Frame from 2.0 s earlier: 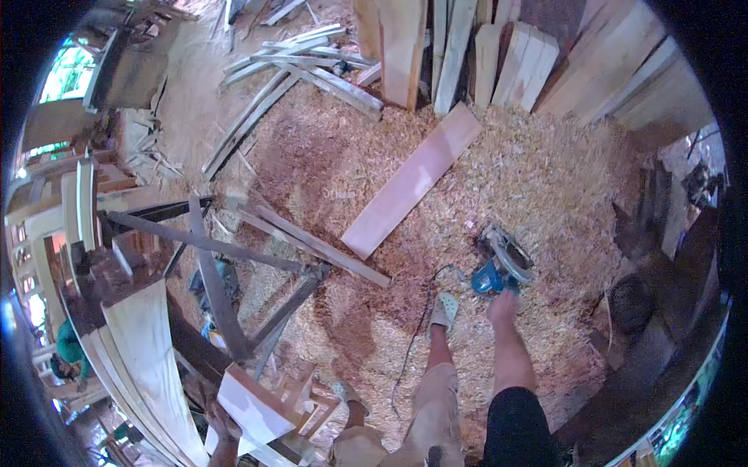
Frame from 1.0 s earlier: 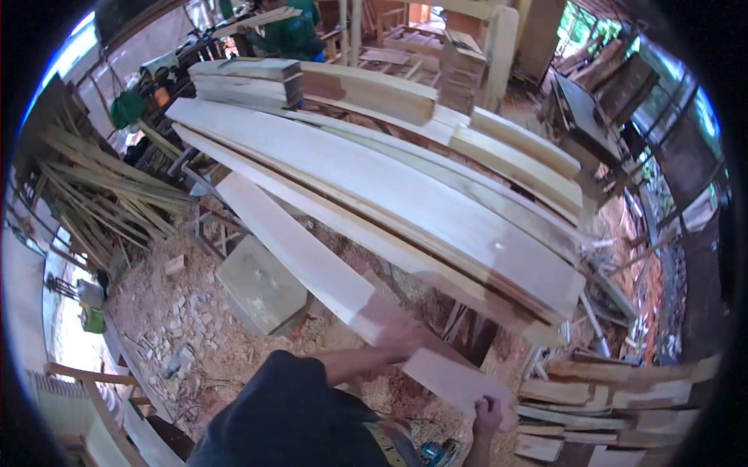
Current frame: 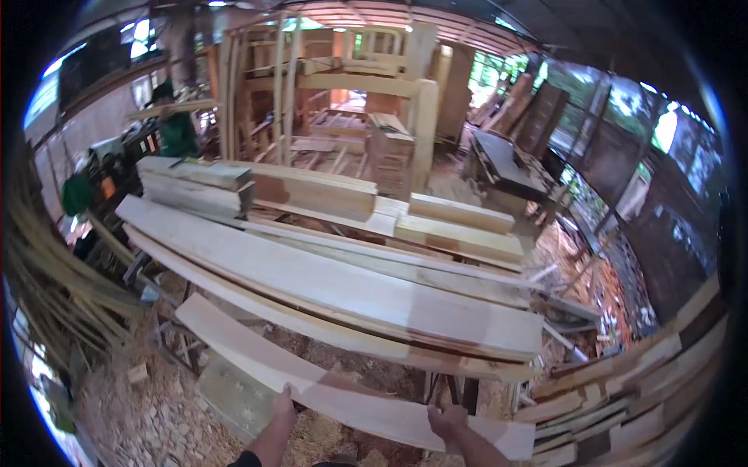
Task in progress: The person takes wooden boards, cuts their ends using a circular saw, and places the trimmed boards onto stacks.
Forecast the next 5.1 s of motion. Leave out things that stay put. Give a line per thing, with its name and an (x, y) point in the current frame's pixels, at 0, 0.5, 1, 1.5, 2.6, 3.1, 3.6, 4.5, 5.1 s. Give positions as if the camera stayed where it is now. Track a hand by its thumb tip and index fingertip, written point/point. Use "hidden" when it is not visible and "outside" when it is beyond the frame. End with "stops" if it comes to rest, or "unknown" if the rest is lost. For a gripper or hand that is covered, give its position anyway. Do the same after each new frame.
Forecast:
long pale wooden board: (339, 399) (350, 410) (323, 297) (583, 336) (436, 434) (433, 431) (417, 420) (466, 434) (451, 423)
left hand: (283, 383)/(294, 383) (263, 387)/(280, 376) (296, 350)/(322, 317) (541, 329)/(530, 328) (448, 423)/(426, 414) (426, 412)/(409, 406) (399, 399)/(379, 389) (480, 427)/(480, 410) (465, 409)/(454, 405)
right hand: (435, 408)/(439, 412) (473, 431)/(478, 433) (433, 456)/(437, 449) (424, 459)/(423, 443) (432, 444)/(417, 440) (423, 436)/(404, 437) (393, 424)/(374, 425) outside outside

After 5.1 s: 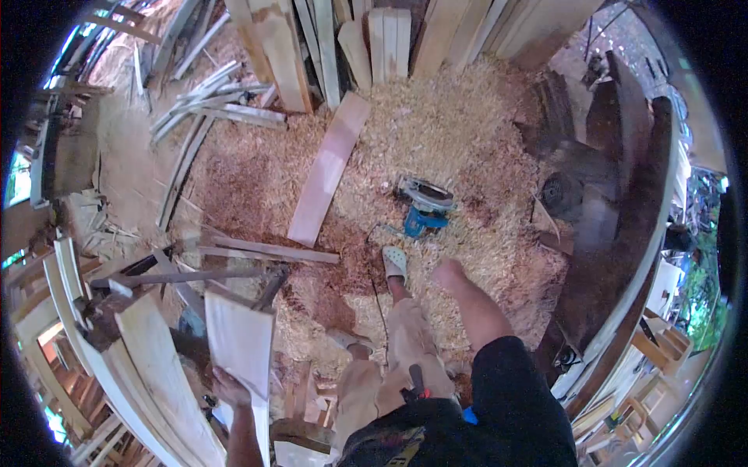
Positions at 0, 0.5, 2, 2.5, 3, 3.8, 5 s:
long pale wooden board: (241, 368) (233, 385) (243, 413) (237, 420) (234, 423) (238, 433) (242, 432)
blue circular saw: (424, 207) (422, 207) (403, 330) (364, 371) (321, 395) (318, 388) (314, 388)
left hand: (215, 370)/(219, 364) (235, 381)/(209, 369) (215, 385)/(226, 384) (209, 388)/(214, 383) (219, 381)/(201, 378) (251, 391)/(203, 378) (249, 394)/(206, 378)
right hand: (438, 274)/(440, 270) (425, 229)/(426, 217) (404, 373)/(398, 354) (377, 431)/(372, 421) (325, 452)/(323, 439) (319, 444)/(321, 433) (303, 452)/(317, 426)

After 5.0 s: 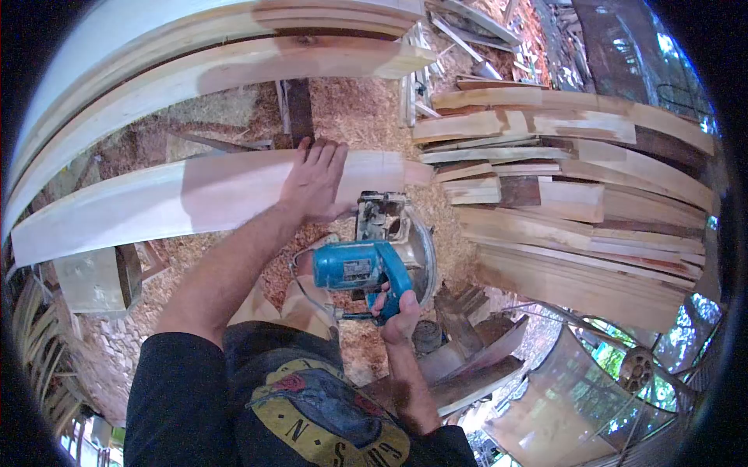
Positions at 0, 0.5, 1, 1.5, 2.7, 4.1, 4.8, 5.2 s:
long pale wooden board: (210, 194) (210, 194) (210, 195) (211, 196) (205, 198) (200, 202) stops
blue circular saw: (376, 260) (376, 259) (376, 259) (376, 258) (375, 254) (373, 246) stops
left hand: (355, 205)/(341, 144) (354, 204)/(341, 144) (353, 204)/(341, 145) (352, 205)/(341, 147) (353, 201)/(339, 149) (340, 181)/(336, 155) (331, 171)/(334, 156) (330, 172)/(333, 159)
right hand: (411, 293)/(385, 285) (412, 293)/(385, 286) (413, 292)/(385, 285) (411, 292)/(385, 284) (413, 285)/(385, 279) (413, 274)/(386, 271) stops

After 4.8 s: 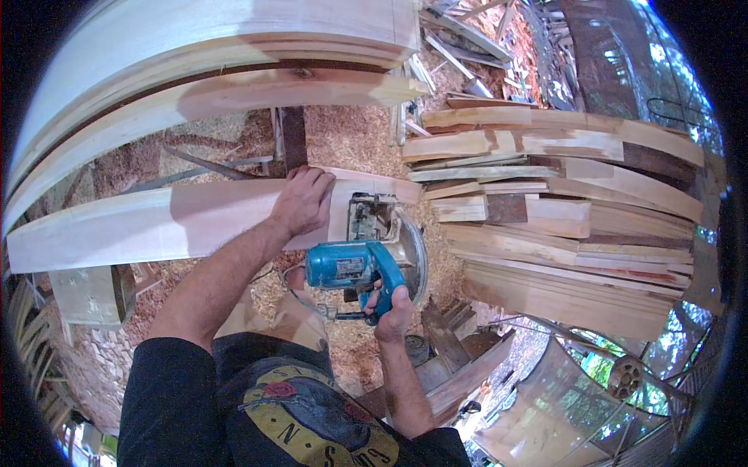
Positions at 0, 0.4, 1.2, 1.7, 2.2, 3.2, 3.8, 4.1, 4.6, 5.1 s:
long pale wooden board: (201, 219) (200, 220) (196, 226) (193, 231) (190, 236) (185, 243) (183, 248) (183, 248) (179, 258) (169, 277)
blue circular saw: (367, 260) (367, 259) (366, 255) (365, 253) (364, 252) (363, 249) (361, 246) (360, 245) (359, 244) (358, 256)
left hand: (328, 193)/(331, 178) (327, 193)/(330, 181) (323, 194)/(324, 177) (322, 198)/(321, 182) (318, 199)/(317, 187) (315, 209)/(312, 194) (312, 214)/(310, 198) (311, 213)/(309, 198) (308, 214)/(309, 202) (272, 221)/(268, 201)
right hand: (405, 287)/(378, 284) (405, 285)/(378, 283) (404, 280)/(378, 277) (404, 277)/(377, 276) (404, 275)/(377, 274) (403, 270)/(375, 269) (403, 266)/(374, 266) (401, 263)/(374, 264) (398, 260)/(372, 261) (395, 262)/(379, 245)

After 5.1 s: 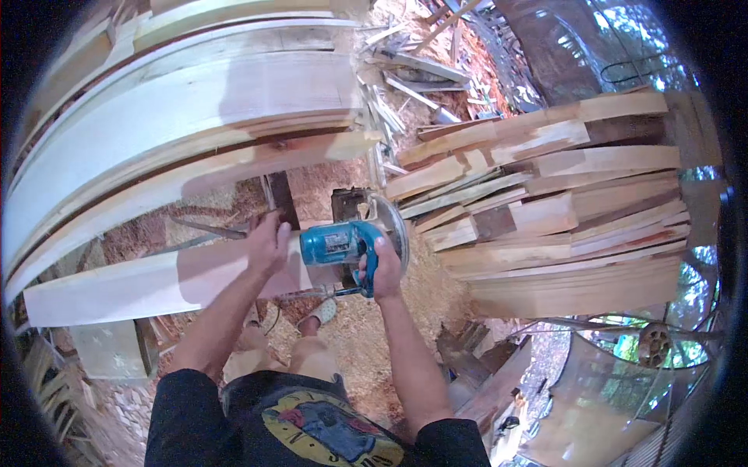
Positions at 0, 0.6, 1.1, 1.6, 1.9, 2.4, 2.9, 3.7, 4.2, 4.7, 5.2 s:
long pale wooden board: (201, 278) (183, 277) (177, 279) (184, 281) (234, 272) (253, 258) (250, 256) (245, 237) (244, 243) (248, 269) (153, 288)
blue circular saw: (353, 241) (351, 240) (349, 241) (346, 238) (401, 283) (389, 309) (370, 311) (361, 315) (363, 317) stops
left hand: (285, 226)/(280, 216) (286, 243)/(273, 231) (288, 236)/(275, 226) (287, 243)/(274, 232) (290, 242)/(279, 229) (269, 220)/(251, 207) (263, 212)/(247, 206) (262, 203)/(251, 195) (260, 207)/(252, 197) (289, 226)/(272, 238) (175, 245)/(158, 232)
right hand: (381, 236)/(369, 232) (376, 235)/(363, 244) (379, 235)/(365, 248) (386, 243)/(382, 232) (446, 305)/(444, 296) (416, 299)/(416, 302) (382, 303)/(384, 305) (369, 312)/(373, 310) (371, 322)/(377, 318) (353, 324)/(351, 324) (351, 305)/(345, 313)

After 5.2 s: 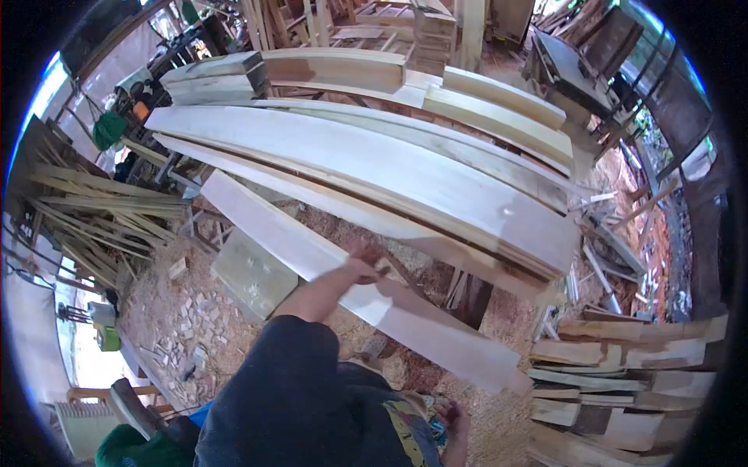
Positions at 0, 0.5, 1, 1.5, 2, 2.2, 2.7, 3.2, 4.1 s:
long pale wooden board: (351, 286) (398, 310) (425, 343) (514, 420) (545, 461) outside (611, 466) (655, 424) (673, 392)
left hand: (391, 277)/(382, 259) (360, 242)/(355, 227) (386, 301)/(367, 290) (467, 385)/(453, 376) (539, 441)/(522, 432) (555, 453)/(543, 442) (588, 440)/(583, 430) (485, 323)/(482, 296) (480, 323)/(485, 295)
right hand: (460, 402)/(451, 404) (443, 360)/(425, 360) (466, 375)/(461, 367) (549, 447)/(542, 430) outside outside unknown

